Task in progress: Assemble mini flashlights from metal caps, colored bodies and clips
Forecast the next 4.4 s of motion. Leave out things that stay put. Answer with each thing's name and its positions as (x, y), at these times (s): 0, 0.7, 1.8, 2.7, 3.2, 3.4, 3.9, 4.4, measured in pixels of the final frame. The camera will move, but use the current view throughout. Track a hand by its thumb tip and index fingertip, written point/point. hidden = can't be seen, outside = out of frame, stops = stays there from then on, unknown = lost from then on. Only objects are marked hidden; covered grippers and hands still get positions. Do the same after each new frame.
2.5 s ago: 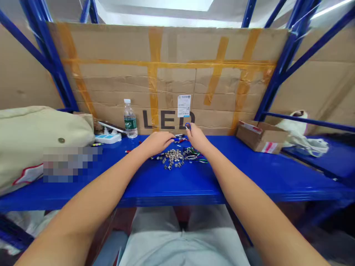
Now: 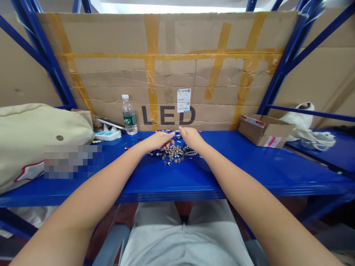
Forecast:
blue flashlight body: (176, 134) (163, 138) hidden hidden hidden hidden hidden hidden
blue flashlight body: hidden hidden (164, 130) (168, 129) (173, 132) (173, 129) (171, 125) (168, 126)
left hand: (177, 132)/(173, 145) (160, 139)/(165, 137) (161, 133)/(160, 133) (163, 131)/(166, 129) (171, 132)/(173, 131) (171, 129)/(174, 129) (170, 125)/(172, 124) (168, 125)/(171, 124)
right hand: (179, 127)/(180, 137) (178, 140)/(183, 145) (182, 136)/(184, 140) (174, 135)/(177, 124) (175, 134)/(172, 130) (180, 131)/(174, 130) (174, 130)/(173, 135) (176, 131)/(174, 135)

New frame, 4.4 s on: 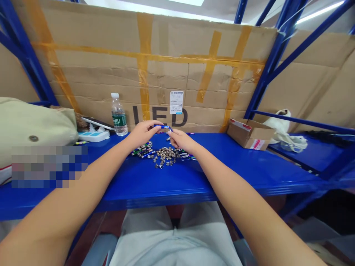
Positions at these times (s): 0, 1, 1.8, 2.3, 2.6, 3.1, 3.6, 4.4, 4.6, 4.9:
blue flashlight body: (161, 127) (168, 135) (169, 135) (164, 134) (167, 134) (158, 139) hidden hidden hidden hidden
purple flashlight body: hidden hidden hidden hidden hidden hidden hidden (158, 131) (156, 132) (164, 126)
left hand: (161, 127)/(163, 126) (166, 136)/(169, 134) (169, 137)/(171, 135) (166, 134)/(162, 139) (168, 135)/(165, 143) (162, 144)/(162, 142) (150, 144)/(155, 145) (156, 134)/(155, 131) (154, 134)/(152, 133) (163, 128)/(165, 129)

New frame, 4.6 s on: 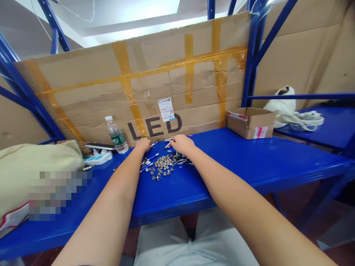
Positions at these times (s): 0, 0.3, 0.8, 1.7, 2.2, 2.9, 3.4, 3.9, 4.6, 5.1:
purple flashlight body: (154, 144) (157, 138) (156, 145) (157, 145) (158, 144) (159, 151) (159, 145) (158, 146) (151, 149) hidden
left hand: (152, 146)/(150, 145) (156, 140)/(159, 140) (155, 146)/(158, 147) (156, 148)/(159, 147) (158, 148)/(160, 147) (162, 152)/(164, 149) (160, 144)/(161, 154) (162, 148)/(159, 149) (152, 152)/(155, 150) (146, 153)/(150, 153)
right hand: (171, 141)/(172, 145) (164, 147)/(164, 137) (159, 151)/(159, 152) (161, 148)/(164, 153) (161, 144)/(164, 151) (171, 136)/(177, 147) (161, 139)/(163, 151) (162, 138)/(163, 148) (164, 142)/(169, 149) (170, 162)/(177, 164)

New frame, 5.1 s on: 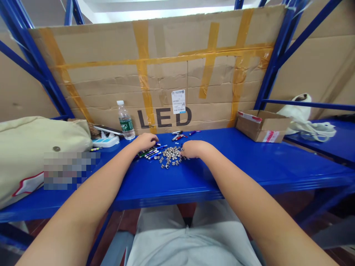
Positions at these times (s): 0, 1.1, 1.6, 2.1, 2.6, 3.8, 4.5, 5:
silver flashlight body: hidden (175, 132) (170, 126) (166, 137) (165, 137) (166, 138) stops
silver carabiner clip: hidden hidden (181, 127) (174, 136) (172, 134) (171, 132) hidden hidden
left hand: (154, 142)/(158, 142) (175, 132)/(172, 134) (170, 127)/(169, 128) (168, 138)/(169, 142) (168, 137)/(166, 143) (171, 139)/(169, 142) (170, 143)/(170, 140) (170, 135)/(169, 145)
right hand: (180, 152)/(185, 155) (187, 132)/(187, 133) (178, 132)/(177, 137) (172, 141)/(177, 143) (169, 135)/(177, 145) (172, 134)/(173, 139) (182, 133)/(188, 144) (172, 131)/(173, 143)

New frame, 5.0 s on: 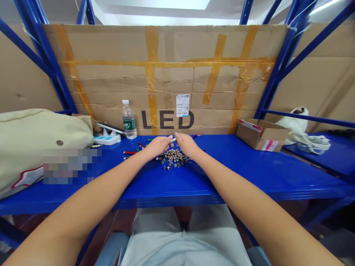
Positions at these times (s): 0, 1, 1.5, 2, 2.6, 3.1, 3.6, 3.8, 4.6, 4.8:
silver flashlight body: (172, 140) (170, 145) (166, 145) hidden hidden hidden hidden hidden hidden hidden
silver flashlight body: hidden hidden hidden hidden hidden hidden (180, 119) (172, 123) (177, 137) (169, 144)
left hand: (173, 136)/(172, 147) (175, 145)/(172, 149) (164, 146)/(168, 146) (147, 144)/(153, 143) (150, 140)/(155, 140) unknown
right hand: (176, 133)/(176, 144) (173, 139)/(175, 147) (174, 146)/(178, 152) (162, 158)/(171, 162) (160, 155)/(168, 157) (196, 119)/(193, 126) (181, 132)/(183, 128) (176, 135)/(175, 137) (181, 133)/(179, 132) (180, 134)/(179, 133)

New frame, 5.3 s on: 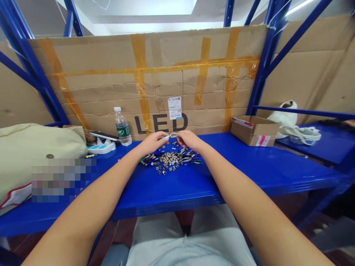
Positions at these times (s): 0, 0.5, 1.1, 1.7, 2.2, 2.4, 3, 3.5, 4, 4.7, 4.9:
silver flashlight body: (166, 137) (167, 135) (166, 135) (167, 136) (167, 135) (167, 135) (167, 134) hidden hidden (175, 140) (173, 141)
silver carabiner clip: (174, 134) (172, 137) (170, 136) (172, 137) (172, 136) (172, 135) (172, 134) (181, 128) hidden hidden hidden
left hand: (169, 140)/(171, 137) (169, 135)/(167, 142) (169, 133)/(165, 142) (170, 136)/(167, 143) (172, 137)/(167, 145) (172, 136)/(168, 144) (170, 133)/(166, 142) (172, 138)/(167, 145) (174, 143)/(170, 146) (176, 142)/(173, 141) (176, 141)/(174, 146)
right hand: (177, 135)/(179, 140) (172, 134)/(174, 142) (168, 140)/(169, 142) (171, 139)/(172, 140) (170, 143)/(171, 145) (170, 142)/(171, 147) (172, 136)/(172, 141) (180, 133)/(180, 136) (181, 133)/(185, 145) (175, 135)/(177, 143) (175, 134)/(177, 142)

